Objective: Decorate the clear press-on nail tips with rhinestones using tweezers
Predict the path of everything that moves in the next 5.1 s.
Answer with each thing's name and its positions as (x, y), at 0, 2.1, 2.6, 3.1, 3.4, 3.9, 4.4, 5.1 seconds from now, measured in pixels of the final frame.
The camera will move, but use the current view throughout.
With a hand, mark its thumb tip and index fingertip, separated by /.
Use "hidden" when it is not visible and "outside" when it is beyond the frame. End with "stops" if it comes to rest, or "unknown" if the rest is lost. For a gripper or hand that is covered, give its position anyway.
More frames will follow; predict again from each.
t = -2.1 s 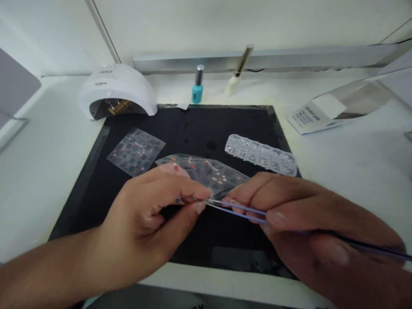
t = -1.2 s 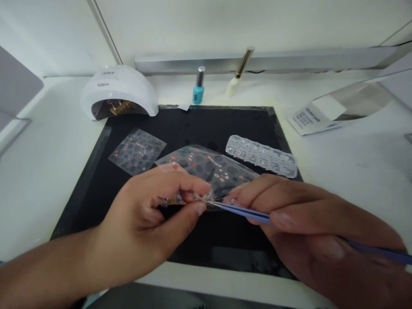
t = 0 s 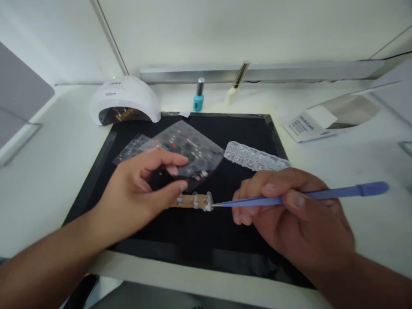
purple tweezers: (303, 197) (293, 192) (286, 189) (304, 178) (312, 175) (317, 170) (317, 170) (312, 169)
clear nail sticker sheet with red and white decals: (185, 154) (154, 152) stops
small white and red nail decal: (209, 207) (205, 198) (202, 198) (208, 179) (217, 175) (229, 173) stops
right hand: (323, 191)/(306, 197) (326, 180)/(312, 183) (327, 176)/(313, 178) (345, 169)/(334, 169) (349, 163)/(340, 160) (342, 155)/(326, 153) (335, 158)/(320, 155) (326, 158)/(316, 156)

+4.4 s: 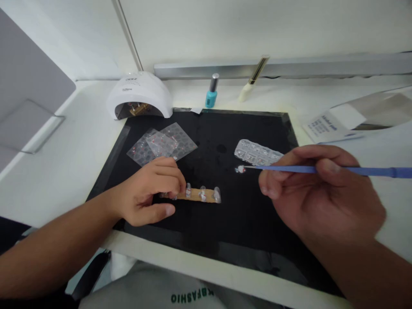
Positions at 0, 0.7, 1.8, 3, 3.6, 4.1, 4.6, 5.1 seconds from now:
purple tweezers: (332, 170) (327, 169) (321, 170) (209, 159) (202, 143) (205, 150) stops
small white and red nail decal: (240, 169) (239, 170) (239, 170) (135, 190) (165, 182) (174, 184) (176, 185) (177, 186)
left hand: (213, 208)/(206, 204) (217, 211)/(206, 204) (213, 201)/(204, 197) (184, 178)/(190, 171) (200, 192)/(200, 192) (203, 190)/(207, 188) (193, 188)/(210, 180) (191, 189)/(206, 183)
right hand: (353, 159)/(336, 156) (342, 159)/(331, 156) (341, 158)/(328, 156) (222, 151)/(219, 163) (209, 143)/(211, 154) (212, 152)/(212, 161) (213, 154)/(213, 160) (214, 154)/(212, 161)

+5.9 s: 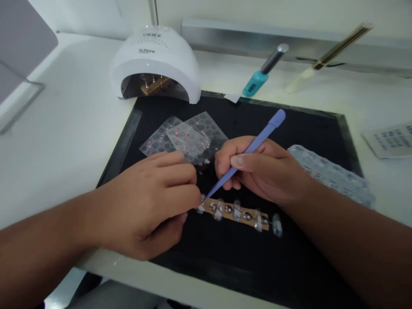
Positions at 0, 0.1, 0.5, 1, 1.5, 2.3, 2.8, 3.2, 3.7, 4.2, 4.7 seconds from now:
purple tweezers: (243, 157) (244, 158) (244, 156) (251, 146) (250, 140) (250, 128) (260, 116) hidden (410, 196) (364, 174) (378, 182)
clear nail sticker sheet with red and white decals: (198, 138) (198, 138) (198, 138) (198, 138) (198, 138) (198, 138) (198, 138) (198, 138) (178, 133) (178, 133) (179, 140)
small white and red nail decal: (202, 205) (202, 206) hidden hidden hidden (172, 213) stops
left hand: (222, 208)/(226, 216) (219, 212)/(227, 219) (217, 220)/(233, 227) (226, 211)/(236, 217) (229, 211)/(241, 221) (220, 190)/(248, 206) (198, 139)/(206, 132) (201, 145)/(210, 136) (227, 163)/(226, 126) (227, 163)/(234, 130) (225, 157)/(234, 138)
right hand: (261, 165)/(259, 174) (261, 165)/(259, 174) (260, 163)/(259, 172) (280, 143)/(276, 155) (287, 135)/(282, 146) (294, 129)/(290, 138) (362, 116)/(315, 137) unknown

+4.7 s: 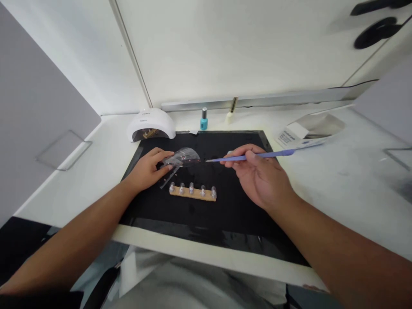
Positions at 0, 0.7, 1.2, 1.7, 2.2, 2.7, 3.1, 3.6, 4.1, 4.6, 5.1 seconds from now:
purple tweezers: (250, 156) (247, 159) (256, 159) (265, 161) (264, 165) (275, 195) (288, 201) (285, 192) (282, 194) (278, 190) (277, 187)
clear nail sticker sheet with red and white decals: (180, 160) (168, 166) (205, 160) (208, 165) (211, 162) (218, 157) (212, 164) (217, 165) (220, 169) stops
left hand: (207, 167)/(211, 156) (194, 154)/(200, 149) (226, 159)/(231, 155) (219, 166)/(230, 161) (216, 163)/(228, 142) (243, 186)/(250, 166) (240, 187)/(241, 173) (241, 187)/(244, 172) (238, 185)/(243, 178) (235, 186)/(243, 183) (236, 189)/(245, 185)
right hand: (278, 150)/(271, 157) (287, 150)/(274, 158) (315, 151)/(303, 158) (310, 147)/(303, 156) (306, 153)/(291, 163) (309, 193)/(284, 184) (315, 211)/(283, 193) (305, 197)/(278, 187) (300, 198)/(275, 190) (296, 195)/(271, 187) (297, 191)/(272, 185)

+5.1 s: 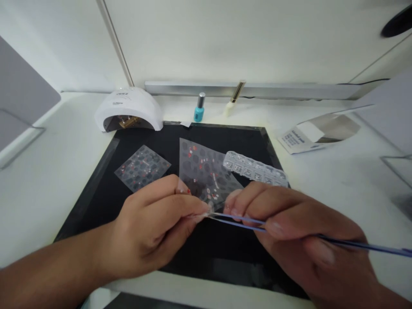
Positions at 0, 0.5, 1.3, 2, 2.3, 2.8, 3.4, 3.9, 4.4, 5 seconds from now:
purple tweezers: (308, 235) (320, 234) (318, 227) (317, 222) (316, 223) (313, 216) (314, 225) (308, 241) (305, 244) (306, 247)
clear nail sticker sheet with red and white decals: (207, 174) (211, 174) (210, 174) (211, 174) (212, 175) (211, 174) (217, 175) (218, 177) stops
left hand: (229, 212)/(243, 209) (228, 216)/(245, 217) (229, 223)/(243, 221) (226, 222)/(241, 223) (230, 222)/(243, 223) (230, 222)/(243, 223) (238, 225)/(246, 215) (237, 223)/(247, 212) (230, 220)/(244, 214) (235, 219)/(248, 221)
right hand: (343, 247)/(302, 237) (360, 257)/(315, 247) (346, 240)/(313, 236) (360, 231)/(313, 237) (358, 236)/(313, 230) (351, 228)/(310, 230) (354, 226)/(308, 231) (344, 257)/(297, 241) (342, 260)/(294, 241) (341, 262)/(294, 239)

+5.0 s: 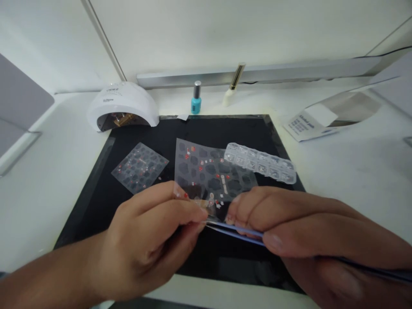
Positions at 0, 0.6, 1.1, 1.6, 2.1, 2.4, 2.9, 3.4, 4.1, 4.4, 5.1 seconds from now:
purple tweezers: (312, 253) (311, 251) (306, 240) (309, 226) (294, 192) (266, 180) (263, 193) (279, 189) (271, 181) (268, 180) (272, 180)
clear nail sticker sheet with red and white decals: (212, 176) (212, 178) (212, 179) (207, 176) (171, 153) (164, 164) (159, 162) stops
small white and red nail decal: hidden hidden (198, 220) (197, 219) (199, 203) (192, 198) (182, 208) (183, 183) (184, 179) (188, 181) (199, 182)
left hand: (233, 219)/(246, 222) (233, 220)/(245, 223) (234, 222)/(240, 215) (234, 220)/(241, 202) (217, 174)/(216, 161) (199, 154)/(199, 146) (225, 201)/(232, 205) (228, 186)/(235, 184) (216, 210)/(239, 181) (218, 218)/(245, 185) (223, 231)/(253, 185)
right hand: (357, 272)/(297, 245) (356, 274)/(299, 251) (340, 255)/(302, 236) (337, 226)/(305, 228) (325, 185)/(307, 190) (304, 171)/(290, 178) (306, 186)/(285, 191) (350, 174)/(317, 179) (387, 167)/(330, 176) (376, 166)/(327, 175) (370, 165)/(338, 176)

